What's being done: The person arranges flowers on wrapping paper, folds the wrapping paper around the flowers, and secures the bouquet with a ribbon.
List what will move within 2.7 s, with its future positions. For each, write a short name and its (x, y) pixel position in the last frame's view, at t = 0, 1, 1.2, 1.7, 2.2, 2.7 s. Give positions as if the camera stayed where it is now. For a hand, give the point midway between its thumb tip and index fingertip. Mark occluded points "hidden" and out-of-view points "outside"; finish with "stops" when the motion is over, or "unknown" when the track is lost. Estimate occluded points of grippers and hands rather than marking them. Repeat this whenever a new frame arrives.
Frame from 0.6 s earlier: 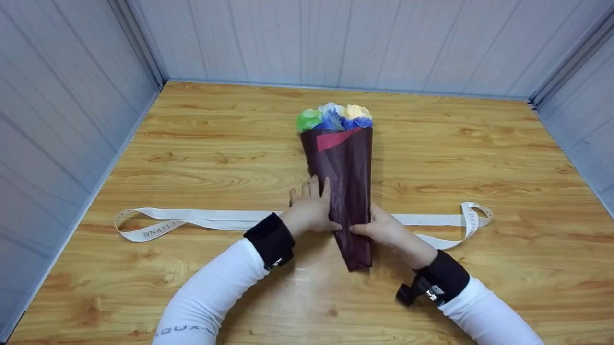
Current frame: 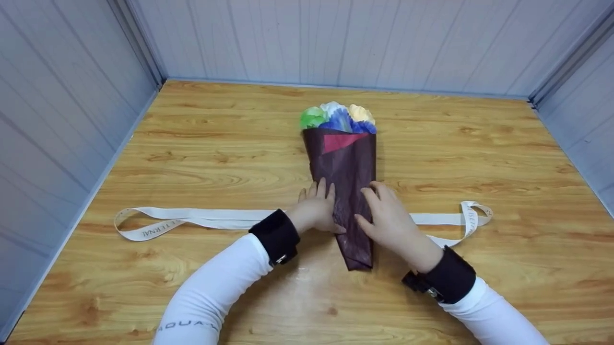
white printed ribbon: (264, 216) (264, 216) (264, 216) (311, 218) (311, 211) hidden
right hand: (356, 202) (346, 215) (346, 215) unknown

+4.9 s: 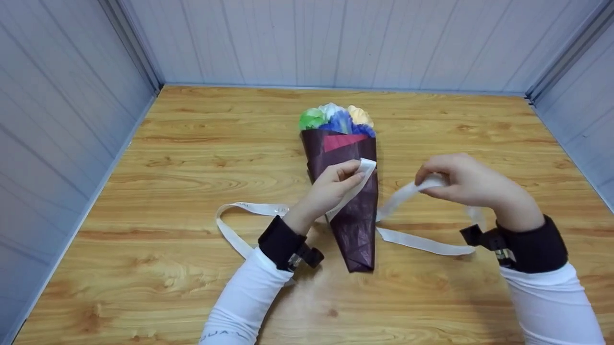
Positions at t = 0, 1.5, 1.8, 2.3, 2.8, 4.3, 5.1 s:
white printed ribbon: (346, 197) (366, 186) (366, 184) (365, 184) (363, 197) stops
left hand: (366, 172) (380, 182) (378, 181) (373, 183) (363, 183) (353, 210) (354, 212)
right hand: (416, 186) (376, 140) (365, 177) (358, 186) (359, 183) (361, 181) (364, 185)

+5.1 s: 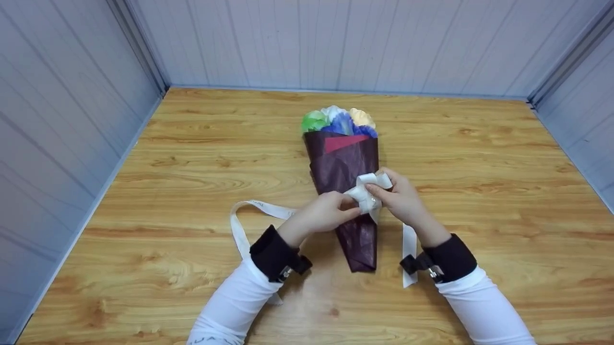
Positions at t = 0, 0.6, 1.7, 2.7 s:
left hand: (357, 213) (358, 218) (341, 190) unknown
right hand: (366, 186) (366, 187) (376, 175) unknown

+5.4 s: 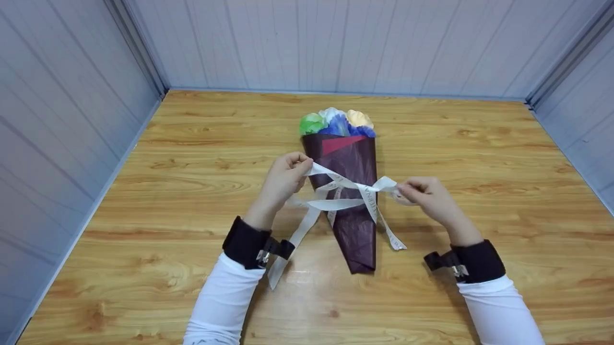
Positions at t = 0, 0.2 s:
right hand: (393, 191) (417, 189)

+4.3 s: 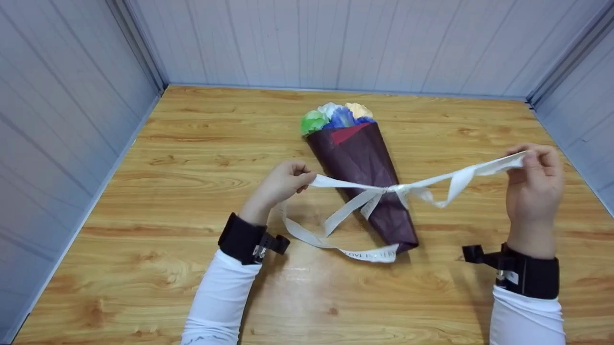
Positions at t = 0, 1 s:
left hand: (311, 177) (296, 173)
right hand: (525, 150) (613, 167)

